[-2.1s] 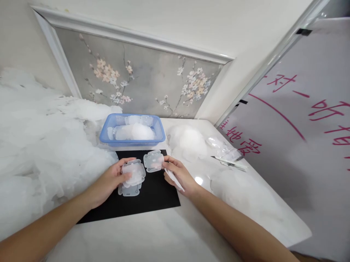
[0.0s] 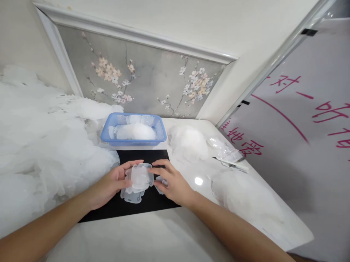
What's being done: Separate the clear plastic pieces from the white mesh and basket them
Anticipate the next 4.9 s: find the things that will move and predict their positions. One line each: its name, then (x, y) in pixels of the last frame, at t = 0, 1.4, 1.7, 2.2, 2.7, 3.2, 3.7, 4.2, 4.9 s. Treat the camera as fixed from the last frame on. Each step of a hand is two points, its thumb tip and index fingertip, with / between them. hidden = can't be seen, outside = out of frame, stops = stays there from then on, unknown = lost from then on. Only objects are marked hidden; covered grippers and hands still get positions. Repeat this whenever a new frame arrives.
stack of clear plastic pieces: (137, 181) (138, 182) (137, 188) (135, 175) (135, 174) (138, 182) hidden hidden hidden
bunch of clear plastic pieces: (161, 184) (165, 186) (165, 190) (167, 178) (167, 175) (156, 184) (160, 180) (161, 181) hidden
handful of clear plastic pieces: hidden hidden hidden hidden hidden hidden (100, 179) (109, 183) (121, 190)
left hand: (137, 180)/(143, 162) (131, 187)/(139, 155) (137, 187)/(141, 159) (135, 172)/(140, 162) (131, 160)/(140, 159) (130, 161)/(144, 160) (104, 179)/(115, 170) unknown
right hand: (156, 180)/(147, 174) (149, 190)/(149, 179) (157, 171)/(158, 176) (162, 163)/(160, 161) (165, 158)/(167, 165) (155, 180)/(144, 177) (157, 170)/(156, 174) (158, 172)/(156, 174) (194, 146)/(187, 142)

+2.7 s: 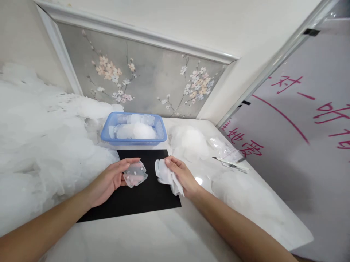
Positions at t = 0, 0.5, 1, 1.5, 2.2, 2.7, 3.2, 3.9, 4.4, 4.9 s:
stack of clear plastic pieces: (135, 174) (138, 182) hidden hidden hidden hidden hidden hidden hidden hidden
bunch of clear plastic pieces: (167, 175) (156, 184) (161, 180) (161, 181) hidden hidden hidden hidden hidden hidden
handful of clear plastic pieces: hidden hidden (100, 178) (109, 183) (121, 189) (121, 193) (119, 194) (121, 187) stops
bunch of clear plastic pieces: hidden hidden hidden hidden hidden hidden hidden hidden (138, 173) (156, 173)
left hand: (131, 160)/(140, 159) (130, 161)/(144, 160) (104, 178)/(115, 169) unknown
right hand: (166, 158)/(167, 165) (155, 180)/(145, 177) (158, 170)/(156, 174) (159, 172)/(157, 174) (195, 146)/(188, 142) (193, 144)/(185, 140) (128, 114)/(129, 120) (146, 172)/(153, 168) (147, 182)/(140, 182) (168, 167)/(164, 176)

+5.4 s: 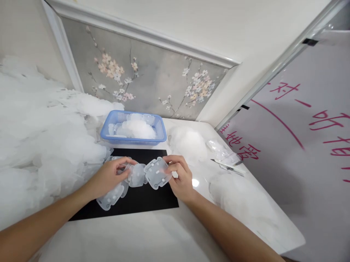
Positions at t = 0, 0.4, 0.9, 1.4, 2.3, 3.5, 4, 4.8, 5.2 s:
handful of clear plastic pieces: (119, 186) (120, 186) (121, 185) (119, 182) (117, 187) (119, 187) (119, 188) (116, 193) (116, 191)
bunch of clear plastic pieces: (157, 172) (159, 163) (157, 163) (163, 177) (164, 179) hidden hidden (163, 183) (165, 180)
right hand: (165, 168)/(166, 174) (159, 167)/(161, 164) (165, 159)/(156, 156) (160, 171)/(158, 164) (159, 162)/(154, 163) (147, 182)/(144, 177) (149, 181)/(143, 179) (155, 169)/(154, 166) (158, 167)/(154, 163)

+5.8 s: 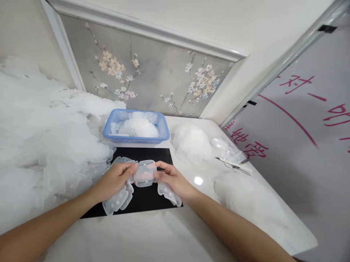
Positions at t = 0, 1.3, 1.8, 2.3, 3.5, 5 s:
handful of clear plastic pieces: (118, 194) (120, 194) (118, 195) (111, 205) (124, 193) (128, 172)
bunch of clear plastic pieces: (167, 191) (167, 193) (170, 184) (162, 186) (171, 176) (170, 177)
left hand: (139, 163)/(134, 180) (144, 174)/(132, 182) (140, 169)/(139, 173) (131, 190)/(141, 156) (135, 169)/(127, 171) (129, 164)/(136, 153)
right hand: (153, 172)/(151, 170) (152, 175)/(151, 175) (158, 167)/(167, 176) (155, 182)/(145, 168) (165, 159)/(161, 157) (163, 159)/(159, 159)

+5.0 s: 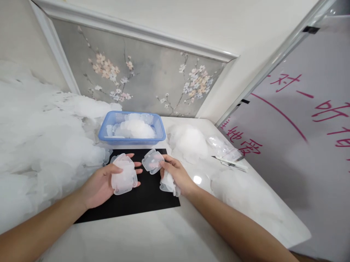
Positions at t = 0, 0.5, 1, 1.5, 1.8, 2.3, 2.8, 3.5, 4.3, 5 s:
handful of clear plastic pieces: (124, 175) (126, 174) (126, 175) (127, 174) (128, 176) (121, 169) (123, 171) (128, 178) (122, 167) (130, 181)
bunch of clear plastic pieces: (166, 178) (167, 178) (167, 178) (160, 187) (161, 187) (161, 187) (163, 179) (164, 180) (164, 181) (151, 196)
left hand: (124, 167)/(132, 155) (122, 182)/(127, 150) (125, 181)/(129, 150) (128, 176)/(125, 148) (129, 174)/(130, 151) (116, 158)/(126, 148) (118, 155)/(131, 150) (118, 155)/(139, 156) (115, 149)/(135, 150) (122, 159)/(144, 159)
right hand: (159, 160)/(155, 161) (161, 159)/(157, 163) (160, 159)/(160, 166) (153, 181)/(148, 175) (153, 182)/(146, 188) (158, 177)/(153, 183) (159, 162)/(161, 162) (144, 188)/(136, 184) (158, 163)/(155, 165) (136, 197)/(135, 177)

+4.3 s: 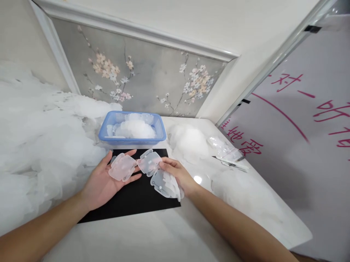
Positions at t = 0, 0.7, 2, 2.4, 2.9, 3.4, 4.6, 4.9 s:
handful of clear plastic pieces: (122, 167) (131, 180) hidden hidden hidden hidden hidden hidden
bunch of clear plastic pieces: (165, 181) (151, 196) (169, 189) (169, 189) (169, 189) (155, 170) hidden hidden
few clear plastic pieces: (118, 162) (118, 162) (130, 178) (131, 185) (130, 185) (130, 183) (126, 216) (135, 215)
large clump of translucent plastic pieces: hidden hidden hidden hidden hidden hidden (68, 182) (94, 179)
left hand: (115, 149)/(135, 150) (123, 159)/(145, 159) (139, 183)/(142, 176) (136, 171)/(136, 177) (134, 169)/(135, 176) (133, 177)/(134, 172) (121, 220)/(126, 224) (131, 215)/(146, 209)
right hand: (159, 163)/(155, 165) (136, 197)/(136, 177) (158, 164)/(165, 180) (157, 164)/(153, 167) (157, 163)/(155, 169) (145, 152)/(150, 157) (65, 173)/(53, 169) (128, 172)/(110, 171)

